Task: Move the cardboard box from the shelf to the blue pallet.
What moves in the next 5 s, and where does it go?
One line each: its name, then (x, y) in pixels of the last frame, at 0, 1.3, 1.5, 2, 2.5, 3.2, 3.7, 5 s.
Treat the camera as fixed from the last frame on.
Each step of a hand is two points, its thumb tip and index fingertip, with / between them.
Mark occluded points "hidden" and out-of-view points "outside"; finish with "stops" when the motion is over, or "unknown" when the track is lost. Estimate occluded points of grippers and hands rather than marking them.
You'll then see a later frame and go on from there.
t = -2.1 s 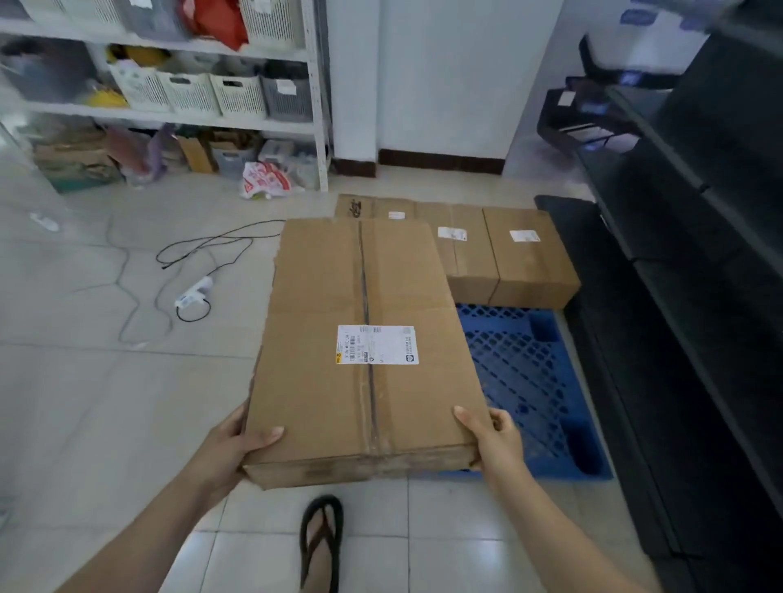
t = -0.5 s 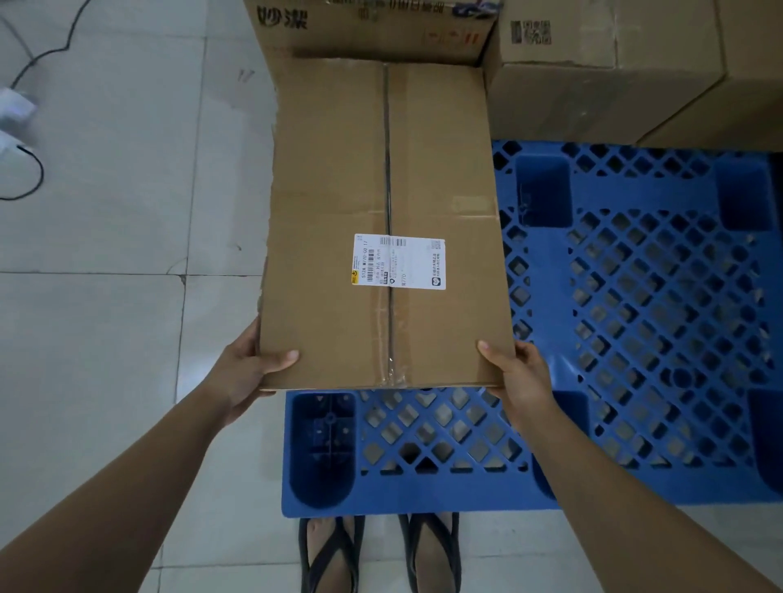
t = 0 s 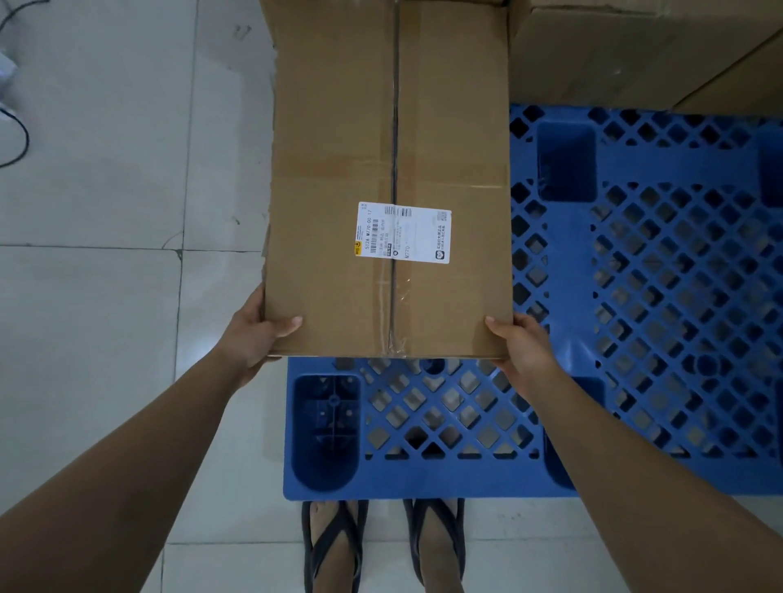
flat cardboard box with taped center seam: (389, 183) (340, 191) stops

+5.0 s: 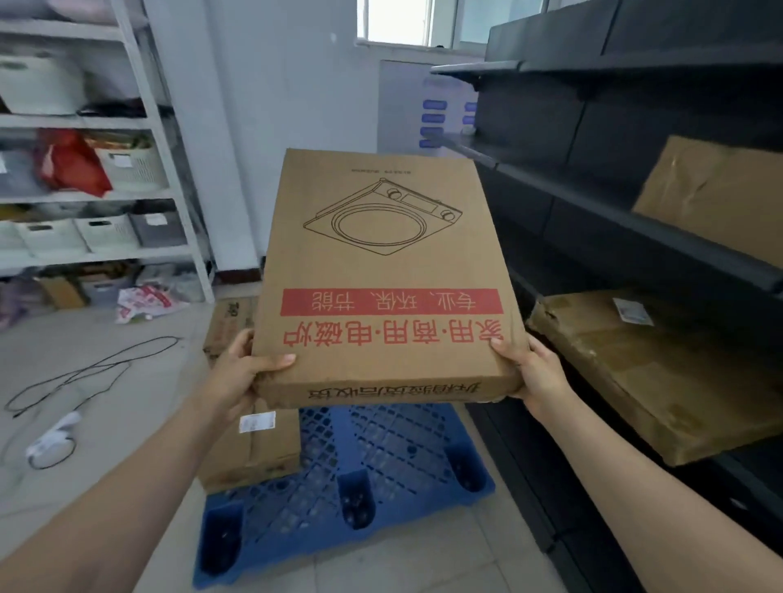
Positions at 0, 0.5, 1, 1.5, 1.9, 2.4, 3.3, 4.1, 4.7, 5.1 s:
induction cooker box with red print: (385, 275) (353, 308) (349, 379) (346, 393) (345, 396) (346, 391) hidden hidden hidden hidden
long GMETAL cardboard box: (716, 198) (716, 198) (716, 198) (716, 198) (716, 198) (716, 198) (716, 198) (716, 198) outside outside
left hand: (294, 362)/(281, 332) (307, 341)/(291, 341) (319, 412)/(311, 410) (319, 434)/(305, 426) (314, 444)/(301, 437) (316, 425)/(302, 418) (506, 139)/(511, 114) outside outside outside
right hand: (493, 339)/(496, 325) (413, 331)/(415, 329) (394, 392)/(403, 391) (388, 411)/(397, 409) (386, 423)/(394, 419) (384, 410)/(396, 407) (578, 151)/(585, 142) outside outside outside

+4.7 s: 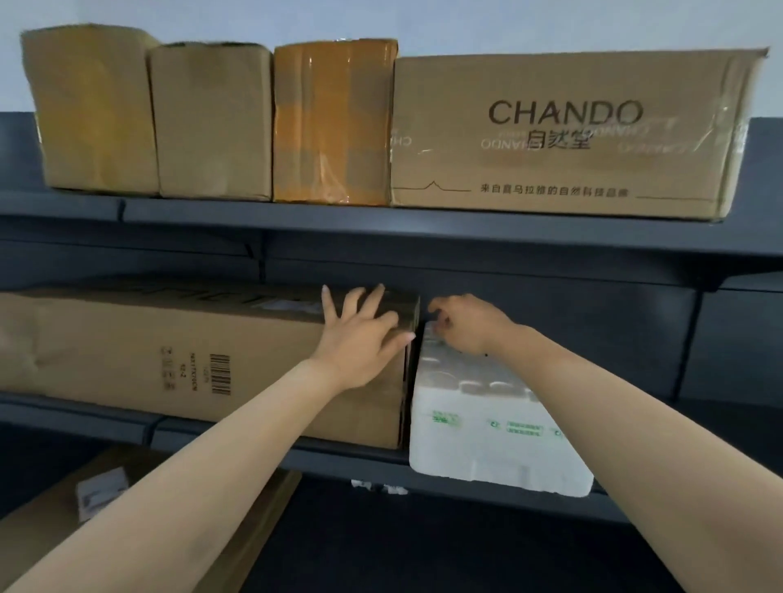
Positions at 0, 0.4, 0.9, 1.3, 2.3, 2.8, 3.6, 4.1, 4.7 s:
long GMETAL cardboard box: (208, 361) (215, 386) (142, 437) outside outside outside outside outside outside
left hand: (410, 334)/(395, 331) (240, 343)/(234, 381) outside/(32, 587) unknown
right hand: (433, 322)/(429, 316) (351, 296)/(371, 298) (287, 409)/(292, 407) outside outside outside outside outside outside

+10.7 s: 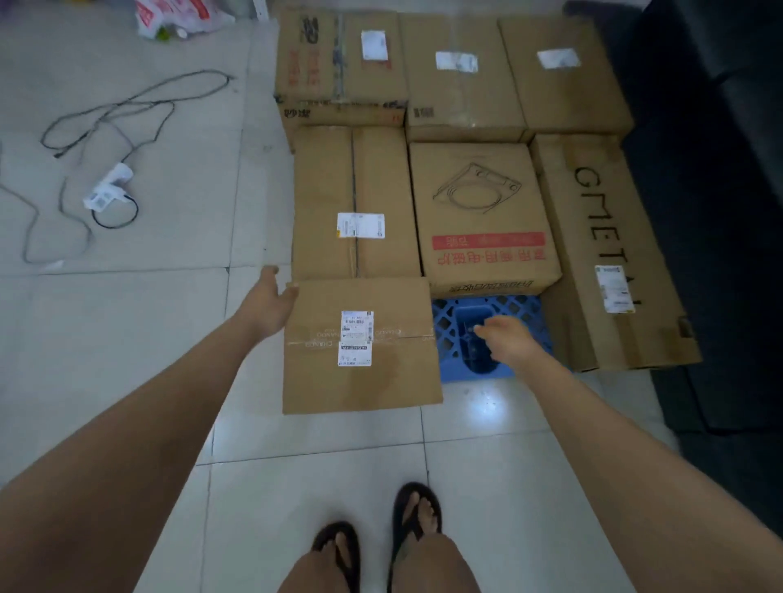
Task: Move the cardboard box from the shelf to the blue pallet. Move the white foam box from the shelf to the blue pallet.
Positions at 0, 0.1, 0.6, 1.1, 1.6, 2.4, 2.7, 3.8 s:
left hand: (295, 281)/(274, 268) (301, 222)/(283, 201) unknown
right hand: (476, 328)/(477, 337) (516, 294)/(515, 301) unknown

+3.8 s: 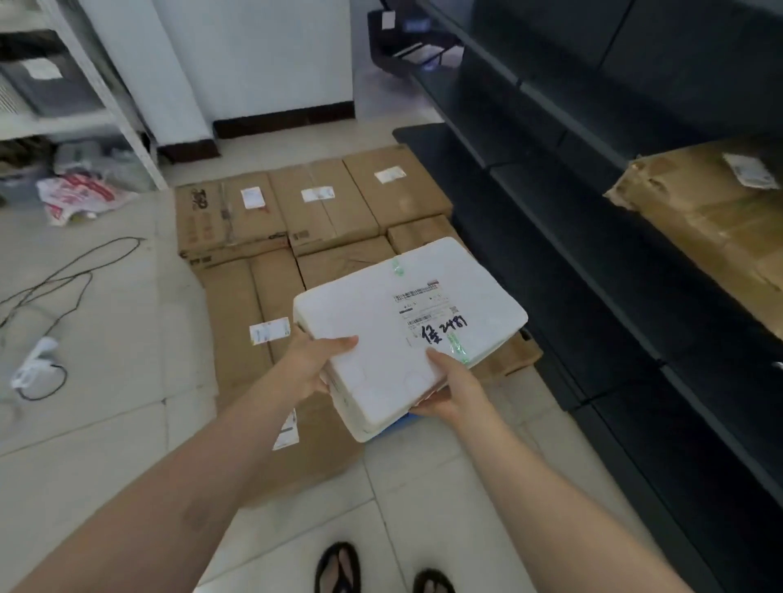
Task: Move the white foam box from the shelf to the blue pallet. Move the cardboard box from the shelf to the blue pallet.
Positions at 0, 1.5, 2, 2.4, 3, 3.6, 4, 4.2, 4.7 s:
white foam box: (410, 333) (402, 365) (403, 373) (394, 377) stops
worn flat square cardboard box: (716, 220) (716, 220) (716, 220) (716, 220) (716, 220) (716, 220) (745, 245) (739, 248) (727, 259)
left hand: (361, 340)/(332, 322) (363, 402)/(354, 386) (361, 400)/(351, 380) (366, 305)/(361, 287) outside/(759, 41) (757, 200)/(767, 171) (686, 175)/(666, 149) (689, 180)/(654, 159) (652, 209)/(608, 184)
right hand: (416, 354)/(419, 357) (389, 393)/(389, 399) (393, 398)/(395, 408) (449, 317)/(448, 320) outside outside outside outside outside

